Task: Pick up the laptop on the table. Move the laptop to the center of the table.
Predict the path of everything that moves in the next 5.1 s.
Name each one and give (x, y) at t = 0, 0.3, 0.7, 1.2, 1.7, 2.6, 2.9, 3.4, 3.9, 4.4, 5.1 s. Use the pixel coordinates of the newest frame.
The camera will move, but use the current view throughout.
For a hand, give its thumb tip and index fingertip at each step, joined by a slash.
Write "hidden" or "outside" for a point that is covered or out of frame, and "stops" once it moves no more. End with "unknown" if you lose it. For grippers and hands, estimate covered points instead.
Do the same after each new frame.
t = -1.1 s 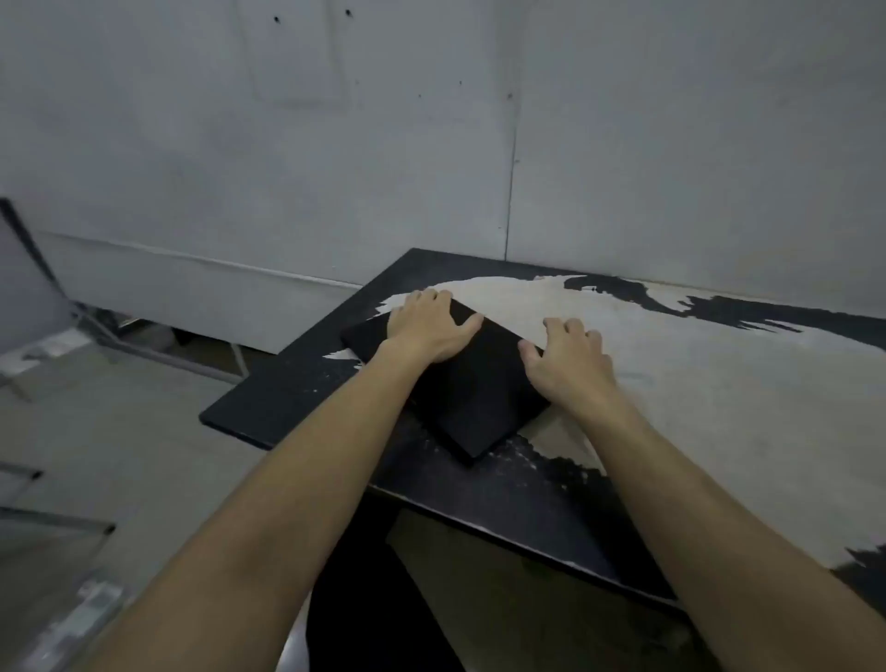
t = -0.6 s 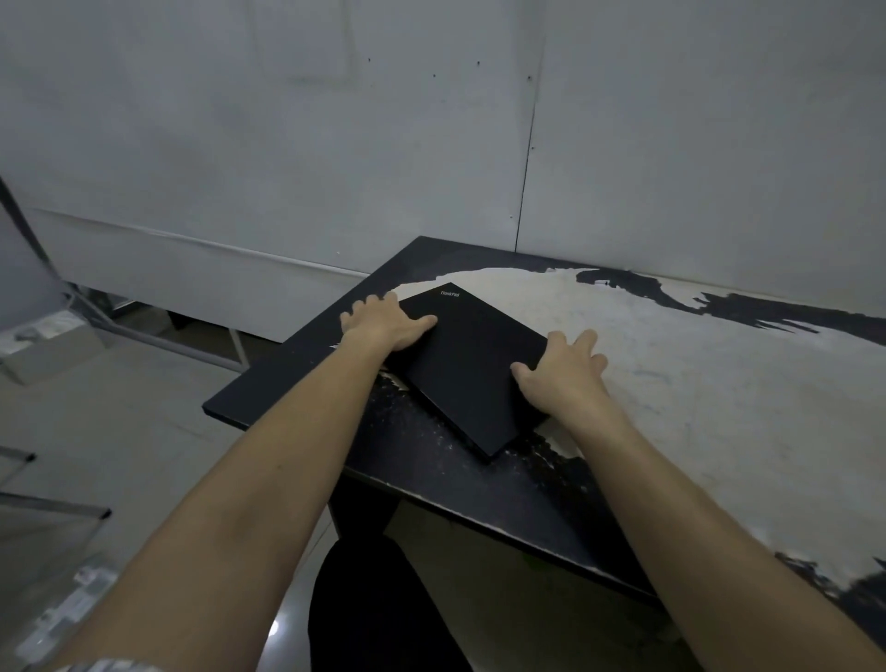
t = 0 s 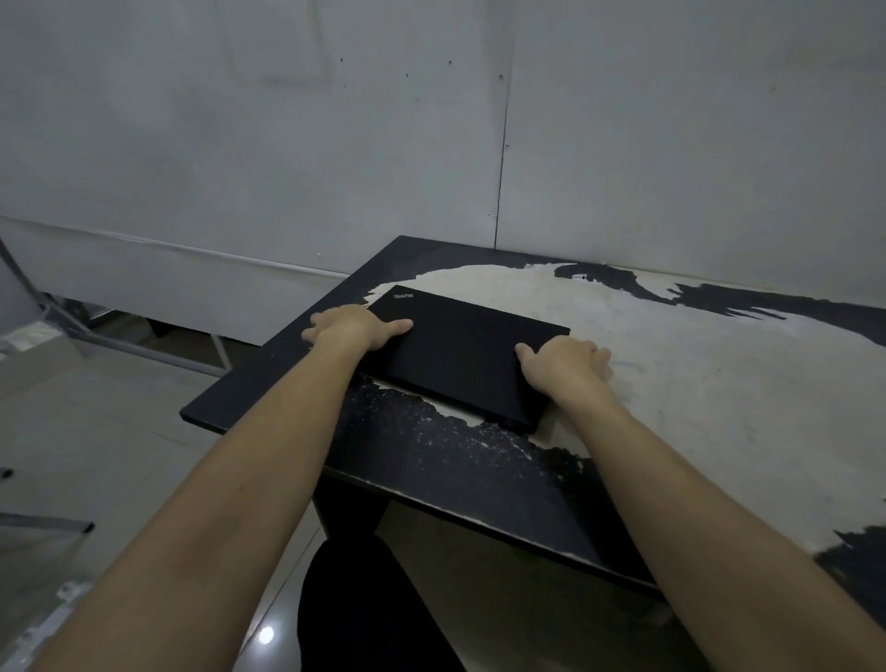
black laptop: (460, 352) (463, 342) (497, 312) (562, 300) (591, 280) (625, 305) (643, 335) (657, 337) (673, 302) (685, 284) (675, 292)
left hand: (412, 325)/(346, 321) (415, 316)/(352, 323) (444, 282)/(380, 300) (462, 268)/(436, 273) (536, 270)/(528, 276) (573, 269)/(577, 282) (594, 292)/(595, 303) (600, 264)/(624, 293) (540, 244)/(584, 262) (600, 282)/(588, 270) (578, 269)/(574, 257)
right hand: (522, 342)/(550, 367) (519, 334)/(545, 350) (558, 299)/(552, 307) (636, 298)/(637, 298) (655, 303)/(664, 308) (771, 242)/(708, 294) (721, 241)/(689, 277) (709, 273)/(694, 286) (760, 286)/(762, 286) (792, 290)/(805, 300) (789, 299)/(771, 316)

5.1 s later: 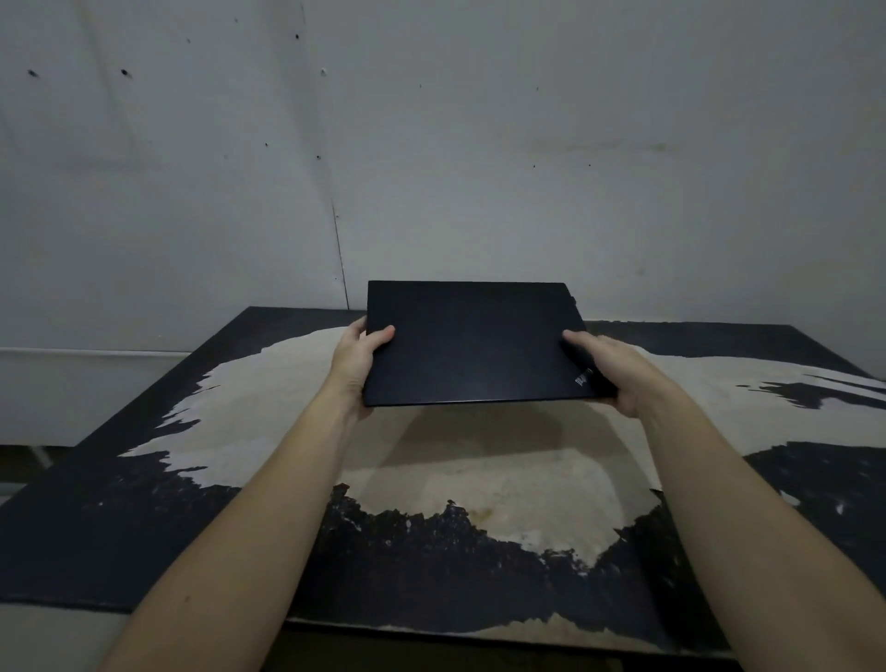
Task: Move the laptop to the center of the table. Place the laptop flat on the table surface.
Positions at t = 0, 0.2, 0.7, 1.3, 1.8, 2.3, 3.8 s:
black laptop: (479, 339) (486, 346) (499, 360) (509, 362) (511, 366) (515, 366) (516, 333)
left hand: (394, 330)/(393, 319) (407, 331)/(391, 324) (429, 346)/(413, 339) (445, 352)/(429, 349) (447, 355)/(432, 360) (503, 396)/(496, 377) (504, 357)/(491, 337)
right hand: (561, 334)/(555, 349) (555, 346)/(565, 353) (554, 364)/(572, 370) (564, 357)/(591, 373) (567, 360)/(597, 377) (533, 399)/(552, 374) (537, 349)/(557, 332)

